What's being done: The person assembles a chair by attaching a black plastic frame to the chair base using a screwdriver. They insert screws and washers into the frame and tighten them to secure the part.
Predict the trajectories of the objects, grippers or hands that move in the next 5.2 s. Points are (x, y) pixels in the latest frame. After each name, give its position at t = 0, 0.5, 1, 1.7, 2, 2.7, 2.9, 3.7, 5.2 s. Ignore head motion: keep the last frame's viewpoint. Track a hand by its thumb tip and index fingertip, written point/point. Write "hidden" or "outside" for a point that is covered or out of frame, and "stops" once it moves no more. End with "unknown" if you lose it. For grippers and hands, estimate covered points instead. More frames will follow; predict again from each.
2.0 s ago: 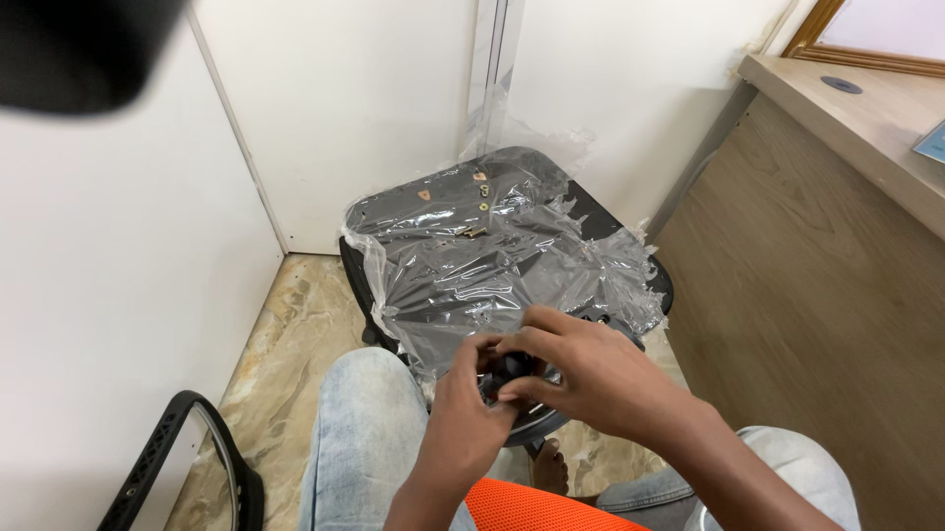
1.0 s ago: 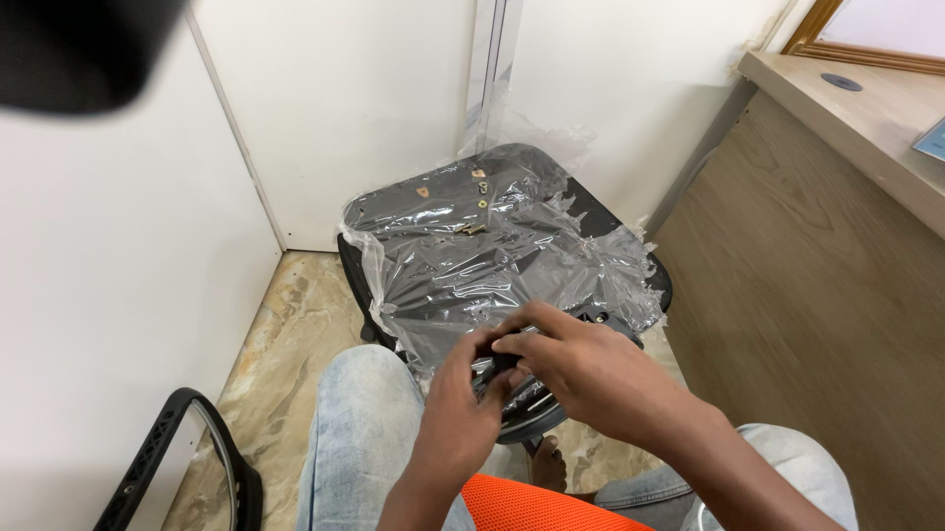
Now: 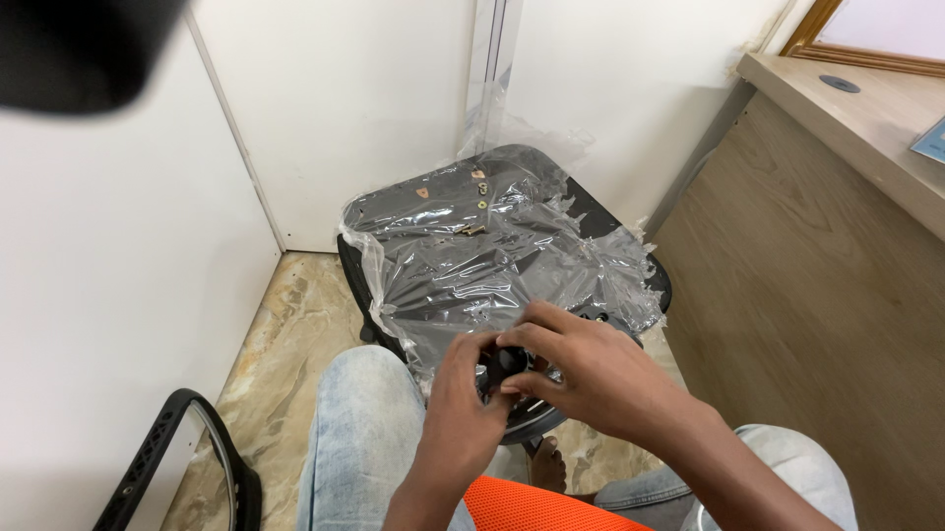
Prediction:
black-handled screwdriver: (508, 361) (501, 363) (502, 362) (502, 364) (502, 370) (521, 349) (526, 347) (519, 344) (502, 377)
left hand: (512, 386)/(497, 337) (513, 376)/(499, 333) (521, 378)/(499, 325) (508, 380)/(497, 337) (515, 383)/(501, 345) (526, 363)/(515, 321) (542, 387)/(519, 335) (525, 376)/(504, 319) (500, 412)/(501, 379)
right hand: (516, 390)/(507, 343) (509, 376)/(484, 340) (523, 366)/(492, 347) (512, 367)/(487, 343) (512, 381)/(482, 349) (520, 374)/(504, 332) (525, 377)/(518, 332) (516, 370)/(514, 335) (493, 409)/(520, 378)

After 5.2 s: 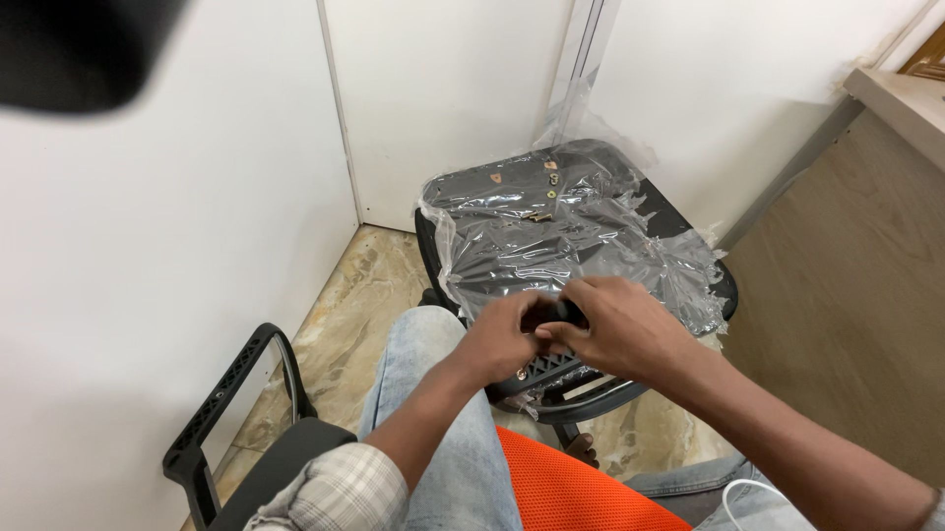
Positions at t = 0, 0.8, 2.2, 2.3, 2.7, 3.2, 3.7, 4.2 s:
black-handled screwdriver: (563, 313) (552, 317) (543, 331) (539, 334) (549, 331) (560, 330) (575, 331) (607, 349)
left hand: (557, 342)/(559, 318) (483, 360)/(450, 340) (523, 362)/(511, 348) (519, 365)/(511, 350) (544, 362)/(508, 317) (483, 325)/(434, 353) (497, 339)/(475, 341) (506, 335)/(463, 346)
right hand: (553, 334)/(579, 315) (549, 336)/(573, 306) (549, 347)/(535, 310) (553, 349)/(532, 313) (567, 335)/(574, 327) (584, 347)/(567, 330) (571, 341)/(581, 329) (623, 347)/(636, 366)

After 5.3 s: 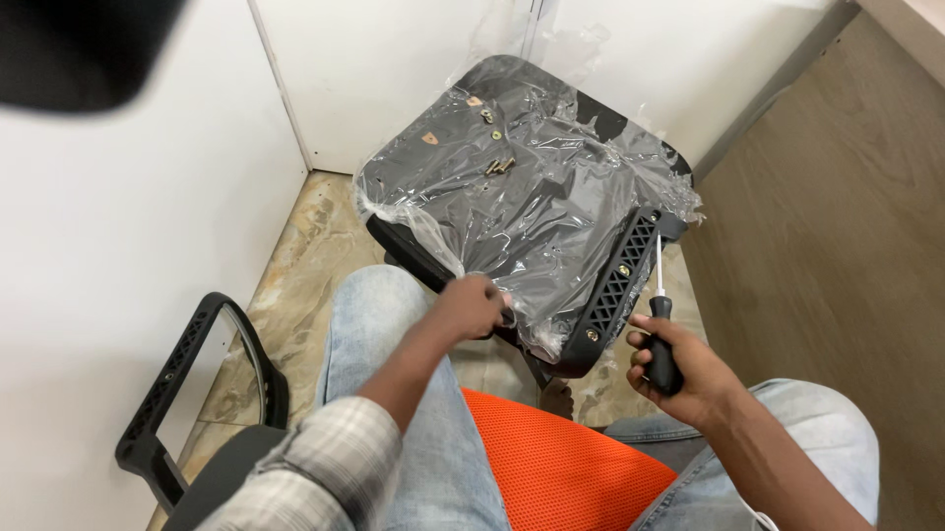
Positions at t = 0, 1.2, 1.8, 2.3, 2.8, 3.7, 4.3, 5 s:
black-handled screwdriver: (660, 322) (621, 310) (599, 310) (627, 316) (663, 335) (676, 340) (645, 268) (549, 231)
plastic-wrapped chair seat: (532, 204) (534, 220) (539, 223) (532, 236) (526, 236) (526, 265) stops
left hand: (509, 299)/(498, 308) (466, 291)/(398, 249) (519, 328)/(495, 316) (412, 187)/(374, 141) (382, 143)/(336, 161) (328, 204)/(321, 236) (350, 242)/(314, 261) (358, 239)/(321, 275)
right hand: (643, 318)/(637, 323) (606, 310)/(596, 312) (590, 329)/(588, 332) (604, 329)/(646, 331) (637, 332)/(640, 352) (648, 349)/(658, 362) (637, 285)/(653, 265) (552, 243)/(559, 222)

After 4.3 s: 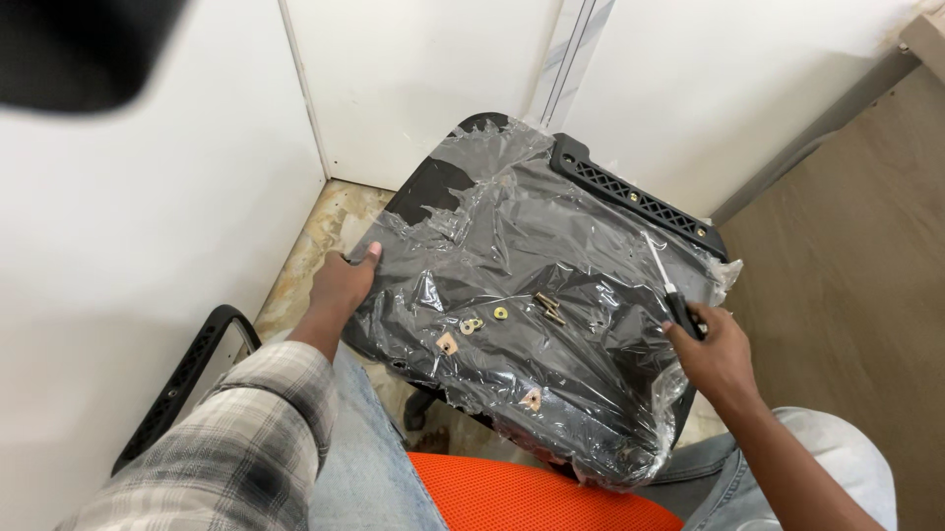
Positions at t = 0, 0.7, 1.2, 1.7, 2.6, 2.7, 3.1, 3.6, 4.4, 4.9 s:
black-handled screwdriver: (675, 302) (577, 254) (564, 245) stops
plastic-wrapped chair seat: (543, 295) (553, 295) (554, 283) (559, 264) (558, 257) (559, 255) (525, 252) stops
left hand: (377, 247)/(341, 263) (384, 245)/(346, 277) (391, 242)/(355, 278) (388, 233)/(363, 262) (395, 254)/(355, 239) (402, 254)/(364, 235) (395, 258)/(365, 244) (282, 405)/(261, 384) outside outside
right hand: (665, 319)/(685, 301) (579, 267)/(588, 246) (685, 324)/(692, 361) (682, 297)/(696, 324) (704, 289)/(734, 292) (697, 280)/(726, 278) (671, 273)/(673, 263) (596, 345)/(590, 330) (196, 401)/(219, 380) (108, 456)/(132, 436)

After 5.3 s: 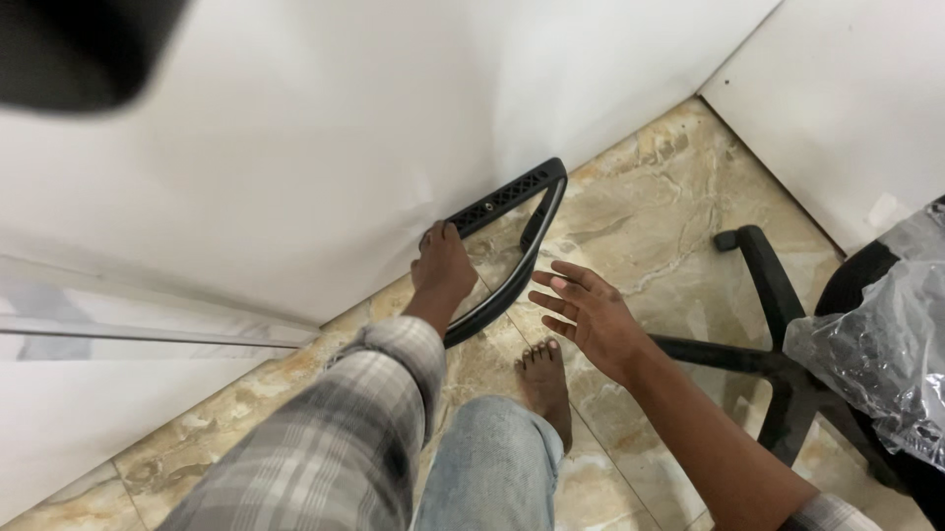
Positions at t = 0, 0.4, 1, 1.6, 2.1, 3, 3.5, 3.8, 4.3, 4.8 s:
plastic-wrapped chair seat: (893, 347) (893, 347) (893, 347) (893, 347) (893, 347) (893, 347) (893, 347) (893, 347) (893, 347) (890, 328)
black plastic armrest frame: (492, 205) (478, 191) (544, 190) (897, 120) outside outside outside outside outside (917, 455)
left hand: (460, 265)/(448, 227) (456, 255)/(416, 228) (491, 274)/(433, 220) (674, 306)/(632, 84) unknown
right hand: (557, 279)/(552, 265) (575, 282)/(564, 269) (646, 330)/(618, 305) outside outside outside outside outside outside outside

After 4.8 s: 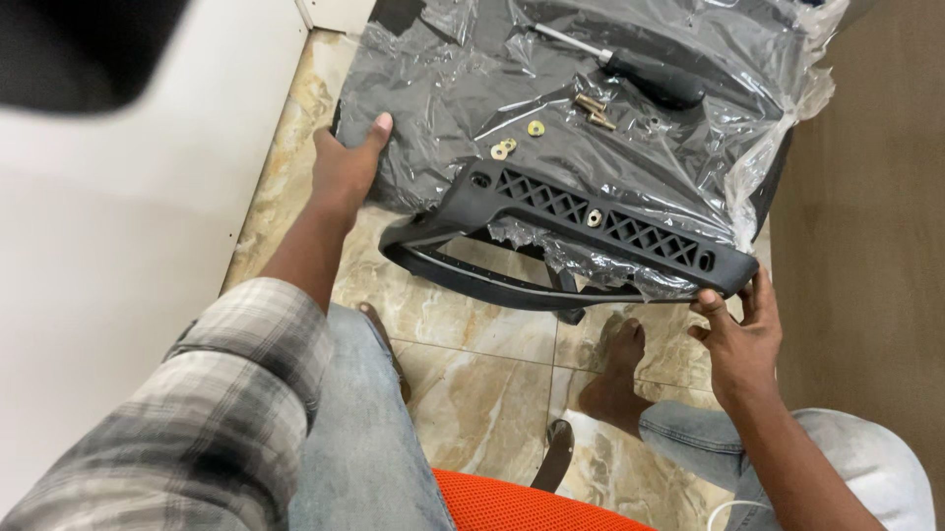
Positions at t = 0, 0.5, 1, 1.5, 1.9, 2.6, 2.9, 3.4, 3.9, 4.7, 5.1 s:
plastic-wrapped chair seat: (576, 115) (576, 114) (598, 114) (589, 141) (611, 138) (601, 158) (602, 148) (591, 121) (597, 123) (579, 114) (579, 114)
black plastic armrest frame: (595, 218) (614, 222) (637, 241) (622, 253) (646, 255) (639, 270) (639, 267) (631, 249) (638, 235) (633, 224) (633, 224)
left hand: (389, 122)/(334, 129) (417, 132)/(363, 147) (395, 126)/(368, 165) (398, 134)/(406, 180) (422, 128)/(401, 169) (421, 119)/(375, 145) (418, 115)/(377, 148) (398, 103)/(357, 139) (504, 191)/(471, 131) (520, 249)/(488, 154) (519, 259)/(491, 166)
right hand: (700, 294)/(739, 260) (753, 248)/(754, 240) (801, 219)/(752, 240) (767, 211)/(732, 251) (795, 212)/(758, 249) (781, 243)/(764, 280) (786, 242)/(776, 272) (784, 201)/(767, 244) (802, 206)/(781, 234) (736, 296)/(793, 238) (737, 282)/(801, 234)

